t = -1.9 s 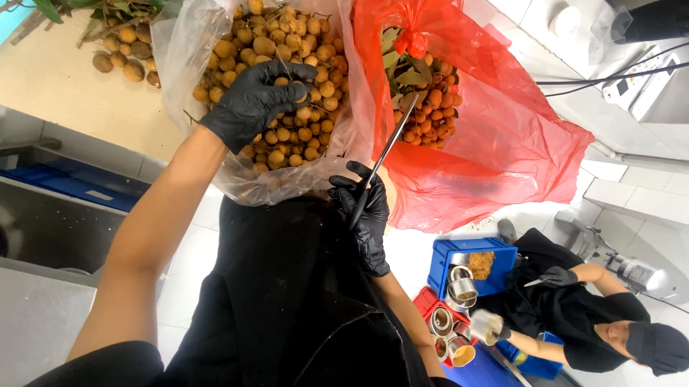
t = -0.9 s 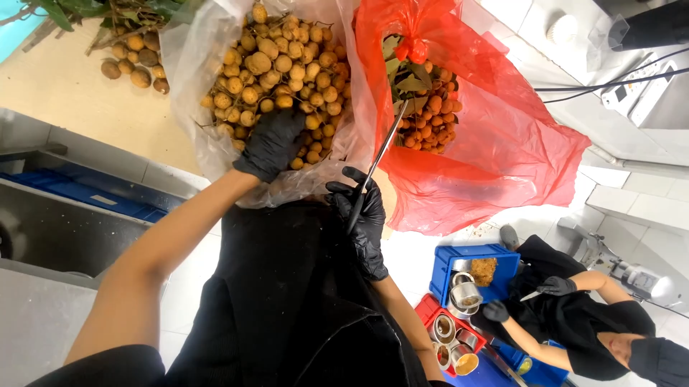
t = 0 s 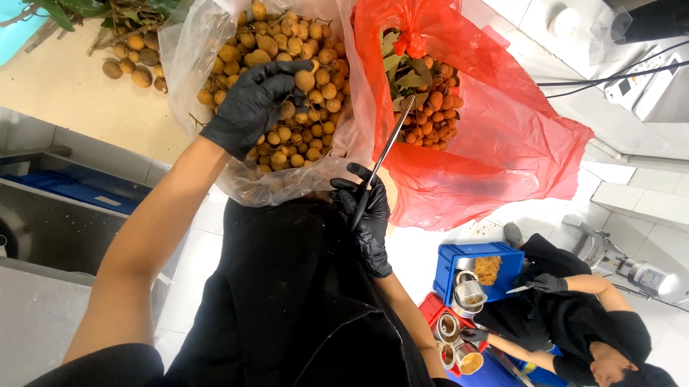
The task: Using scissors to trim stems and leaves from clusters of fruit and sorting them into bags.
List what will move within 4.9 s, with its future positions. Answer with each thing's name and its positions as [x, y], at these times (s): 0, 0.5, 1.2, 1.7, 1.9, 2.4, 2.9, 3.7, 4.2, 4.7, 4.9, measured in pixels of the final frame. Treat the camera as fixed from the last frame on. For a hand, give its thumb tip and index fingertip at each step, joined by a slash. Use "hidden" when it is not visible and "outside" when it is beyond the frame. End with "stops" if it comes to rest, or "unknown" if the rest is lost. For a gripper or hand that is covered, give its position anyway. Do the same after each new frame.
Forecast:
metal scissors: [377, 167] [377, 166] [376, 166] [374, 167] [373, 166] [332, 170] [336, 178] [332, 174] [333, 175] [382, 176] [390, 162]
small longan cluster: hidden hidden hidden hidden hidden hidden hidden hidden hidden [315, 165] [324, 183]
left hand: [294, 83]/[306, 68] [293, 77]/[323, 89] [290, 92]/[307, 76] [301, 88]/[299, 52] [314, 134]/[313, 73] [305, 218]/[319, 198] [252, 172]/[209, 126] [293, 169]/[293, 161] [309, 179]/[306, 176] [327, 182]/[342, 167] [336, 200]/[345, 173]
right hand: [343, 193]/[353, 168] [343, 193]/[352, 168] [342, 195]/[351, 170] [341, 194]/[350, 170] [339, 193]/[349, 169] [328, 196]/[336, 175] [336, 203]/[334, 186] [341, 203]/[335, 184] [339, 208]/[337, 183] [351, 200]/[373, 171] [341, 197]/[364, 163]

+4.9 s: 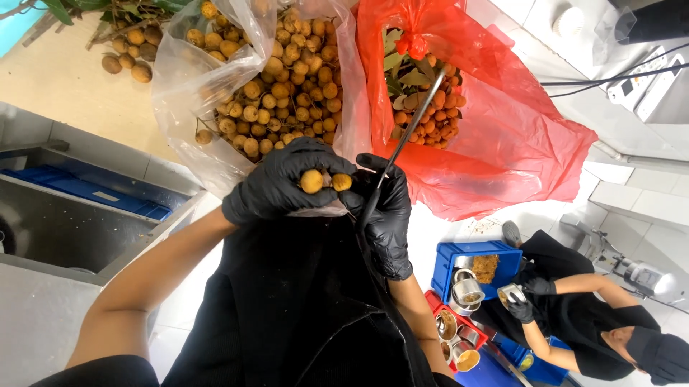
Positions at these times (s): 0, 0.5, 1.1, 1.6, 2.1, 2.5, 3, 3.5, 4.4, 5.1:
metal scissors: [392, 161] [401, 168] [403, 168] [402, 163] [401, 167] [400, 166] [427, 166] [434, 190] [436, 189] [430, 177]
small longan cluster: [325, 182] [332, 201] [336, 213] [333, 219] [335, 222] [336, 222] [338, 202] [341, 217] [343, 221] [342, 227]
left hand: [337, 199]/[347, 172] [342, 211]/[358, 178] [339, 211]/[360, 185] [344, 216]/[360, 191] [341, 223]/[359, 196] [337, 223]/[358, 194] [344, 216]/[346, 175] [347, 227]/[349, 187] [345, 231]/[351, 195] [360, 234]/[359, 206]
right hand: [342, 196]/[365, 162] [349, 203]/[370, 162] [390, 189]/[371, 168] [354, 213]/[367, 170] [365, 207]/[365, 176] [382, 207]/[369, 175] [354, 199]/[384, 157] [364, 206]/[373, 186] [366, 210]/[377, 180] [384, 201]/[377, 169]

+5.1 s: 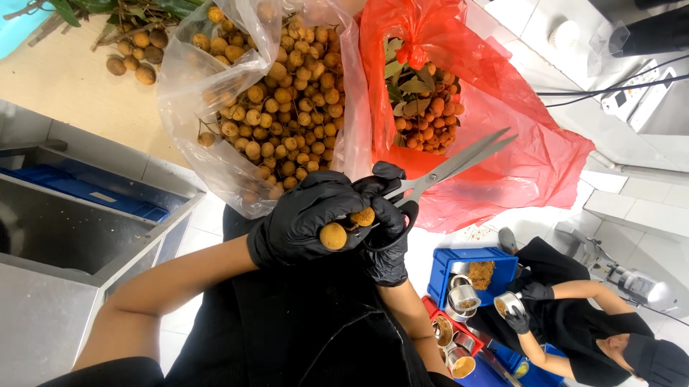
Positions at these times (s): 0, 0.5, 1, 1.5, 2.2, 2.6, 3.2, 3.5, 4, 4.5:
metal scissors: [432, 178] [438, 174] [374, 170] [368, 170] [372, 177] [368, 178] [367, 181] [362, 183] [361, 184] [353, 185]
small longan cluster: [347, 227] [340, 188] hidden hidden hidden hidden hidden hidden hidden hidden
left hand: [364, 234]/[363, 206] [348, 209]/[353, 165] [274, 184]/[271, 178] [283, 176]/[287, 168] [274, 180]/[278, 168] [252, 141]/[253, 117] [226, 156]/[208, 79] [239, 125]/[231, 102] [305, 144]/[308, 132] [328, 148]/[315, 124]
right hand: [387, 203]/[379, 171] [377, 183]/[391, 158] [344, 205]/[347, 182] [337, 210]/[340, 185] [347, 216]/[348, 194] [343, 219]/[344, 196] [344, 220]/[346, 196] [340, 223]/[342, 196] [340, 222]/[341, 198] [334, 224]/[334, 199]

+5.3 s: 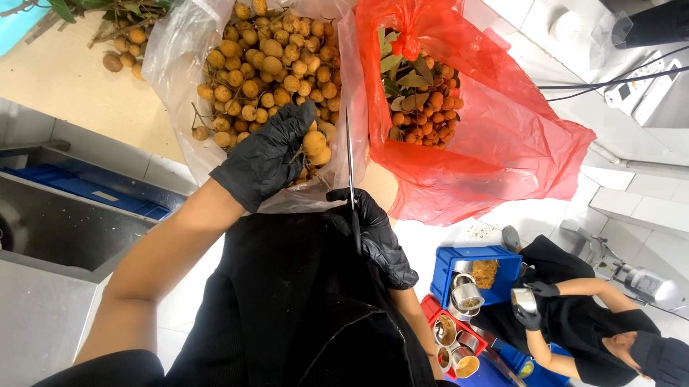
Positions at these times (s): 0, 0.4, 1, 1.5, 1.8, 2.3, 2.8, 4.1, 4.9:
metal scissors: [351, 183] [350, 181] [349, 182] [349, 183] [354, 186] [361, 190] [398, 195] [487, 212] [488, 200]
red plastic bag of fruit branches: [463, 118] [463, 118] [463, 118] [463, 118] [463, 118] [463, 118] [463, 118] [463, 118] [466, 105]
small longan cluster: [315, 148] [315, 151] [318, 127] [326, 161] [316, 158] [323, 173] [299, 157] hidden hidden
leafy sprig with one longan: hidden hidden hidden hidden hidden hidden [408, 79] [448, 92] [437, 79]
left hand: [296, 110]/[311, 113] [308, 130]/[302, 132] [310, 145]/[322, 106] [314, 170]/[329, 145] [306, 165]/[317, 142] [310, 170]/[325, 160] [318, 151]/[311, 147] [449, 122]/[458, 121] [384, 168]/[386, 154]
right hand: [331, 222]/[329, 197] [331, 222]/[329, 197] [329, 224]/[328, 197] [330, 224]/[329, 198] [330, 228]/[331, 202] [337, 235]/[338, 208] [383, 234]/[365, 213] [454, 238]/[440, 204] [475, 215]/[458, 189]

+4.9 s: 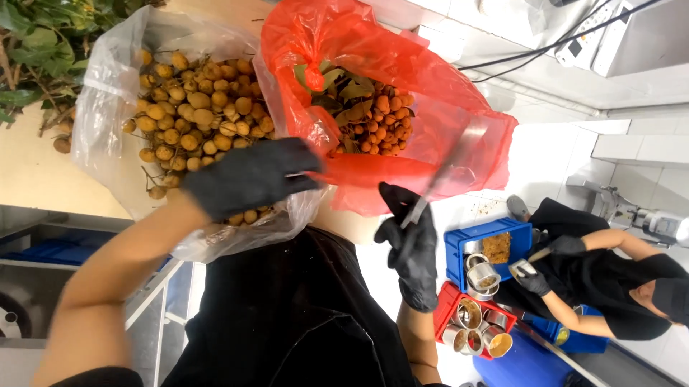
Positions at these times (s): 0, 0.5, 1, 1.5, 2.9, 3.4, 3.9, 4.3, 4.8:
metal scissors: [426, 198] [402, 197] [423, 194] [440, 216] [310, 217] [332, 221] [356, 212] [400, 179] [411, 198]
red plastic bag of fruit branches: [385, 110] [369, 104] [382, 109] stops
leafy sprig with one longan: [344, 95] [347, 97] [384, 122] [396, 153] [69, 121] hidden hidden hidden hidden
leafy longan branch: hidden hidden hidden hidden [341, 102] [341, 102] [341, 102] [348, 94] [360, 112]
left hand: [316, 191]/[319, 175] [332, 100]/[340, 84] [389, 120]/[399, 98] [396, 138]/[424, 122] [55, 126]/[63, 132] unknown
right hand: [414, 216]/[398, 193] [376, 224]/[379, 208] [394, 227]/[395, 211] [440, 240]/[397, 222] [339, 237]/[322, 249] [370, 241]/[328, 242] [386, 231]/[334, 231] [425, 196]/[375, 183] [428, 216]/[381, 203]

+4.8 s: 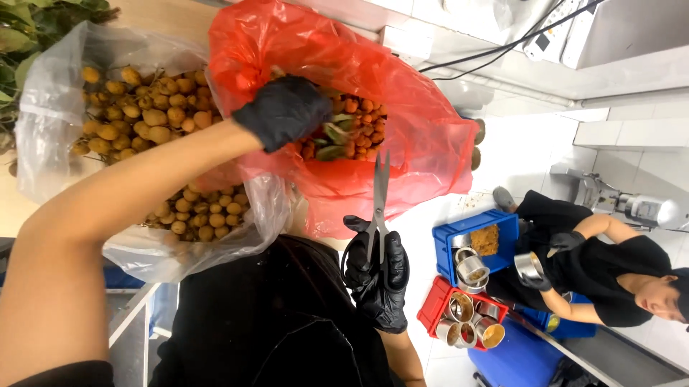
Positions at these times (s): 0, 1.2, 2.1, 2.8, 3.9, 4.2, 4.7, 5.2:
metal scissors: [379, 215] [308, 224] [190, 129] [173, 214] [57, 206] outside outside [210, 107]
leafy longan branch: [327, 127] [153, 173] [157, 198] [120, 186] [206, 151] [216, 167] [201, 181] [138, 207]
plucked longan fruit: hidden hidden [188, 177] [189, 248] [98, 240] hidden hidden hidden
left hand: [318, 122]/[316, 118] [153, 236]/[152, 270] [149, 244]/[150, 272] [150, 254]/[166, 260] [220, 220]/[224, 203] [221, 217]/[233, 202] [214, 234]/[226, 215] [131, 258]/[189, 271]
right hand: [396, 233]/[351, 221] [281, 293]/[281, 253] [202, 190]/[191, 167] [200, 268]/[182, 227] [96, 255]/[82, 197] [22, 180]/[6, 162] [4, 145]/outside [212, 159]/[218, 138]

